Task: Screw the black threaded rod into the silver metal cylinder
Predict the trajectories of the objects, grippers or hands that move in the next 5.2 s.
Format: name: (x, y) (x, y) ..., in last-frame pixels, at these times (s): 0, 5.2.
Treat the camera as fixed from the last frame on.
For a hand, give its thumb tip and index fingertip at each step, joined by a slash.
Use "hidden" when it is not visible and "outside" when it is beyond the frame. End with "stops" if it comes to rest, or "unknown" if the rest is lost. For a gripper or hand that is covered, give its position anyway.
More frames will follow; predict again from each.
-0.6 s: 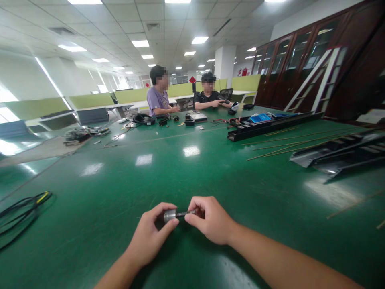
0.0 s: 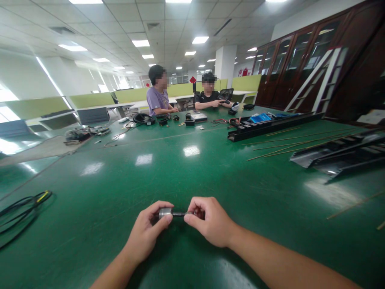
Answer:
right hand: (186, 218)/(191, 220) (181, 250)/(174, 225)

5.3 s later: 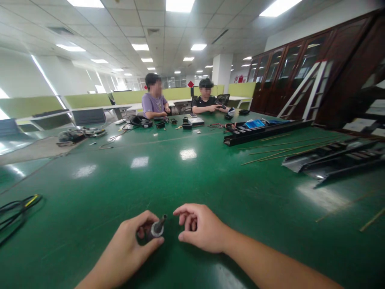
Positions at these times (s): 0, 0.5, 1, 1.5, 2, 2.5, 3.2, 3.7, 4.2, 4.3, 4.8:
silver metal cylinder with black threaded rod: (158, 229) (168, 230) (169, 232) (171, 234) stops
left hand: (160, 238)/(159, 235) (169, 238)/(170, 226) (170, 241)/(171, 228) (172, 243)/(173, 230) stops
right hand: (179, 243)/(172, 218) (181, 241)/(175, 227) (180, 242)/(175, 230) (177, 241)/(175, 235) (178, 241)/(177, 236) (178, 240)/(178, 237) stops

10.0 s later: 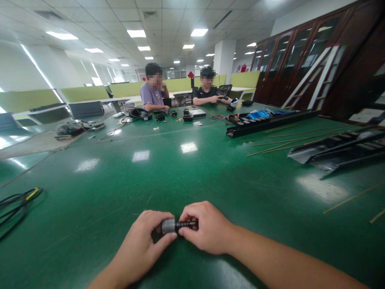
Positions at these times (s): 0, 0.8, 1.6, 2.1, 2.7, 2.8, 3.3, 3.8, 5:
silver metal cylinder with black threaded rod: (173, 225) (173, 225) (171, 224) (169, 223) (168, 223) (168, 223) (166, 222) (164, 221) hidden
left hand: (174, 234)/(175, 222) (174, 234)/(175, 221) (172, 232)/(172, 219) (170, 232)/(171, 219) (169, 231)/(170, 218) (169, 231)/(169, 218) (167, 229)/(168, 217) (165, 228)/(166, 216) unknown
right hand: (182, 232)/(183, 228) (183, 232)/(183, 229) (182, 230)/(184, 227) (181, 229)/(183, 227) (183, 231)/(185, 227) (183, 230)/(185, 227) (182, 229)/(184, 226) (182, 226)/(185, 225) (178, 240)/(182, 239)

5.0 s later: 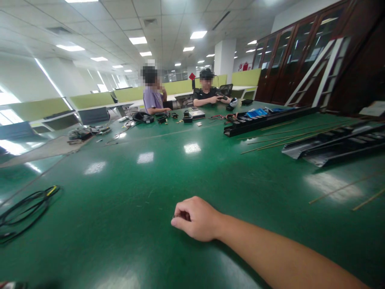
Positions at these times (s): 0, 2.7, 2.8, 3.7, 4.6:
right hand: (173, 224)/(177, 224) (168, 240)/(166, 236) (167, 241)/(166, 236) (177, 213)/(174, 201) (182, 214)/(174, 205)

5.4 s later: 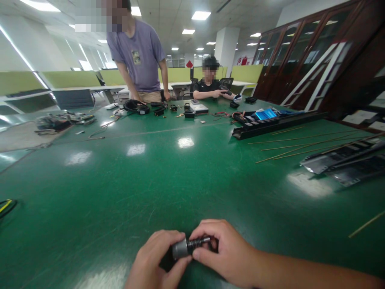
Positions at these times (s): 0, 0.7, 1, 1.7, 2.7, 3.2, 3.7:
silver metal cylinder with black threaded rod: (185, 248) (184, 249) (184, 249) (182, 249) (180, 247) (178, 247) (176, 245)
left hand: (186, 255)/(185, 240) (186, 257)/(184, 240) (186, 257)/(185, 241) (183, 255)/(183, 239) (181, 255)/(181, 238) (178, 253)/(178, 237) (176, 253)/(176, 236)
right hand: (196, 255)/(190, 249) (197, 255)/(192, 250) (196, 255)/(192, 250) (196, 255)/(193, 249) (195, 250)/(194, 246) (195, 248)/(194, 244) (195, 245)/(194, 242)

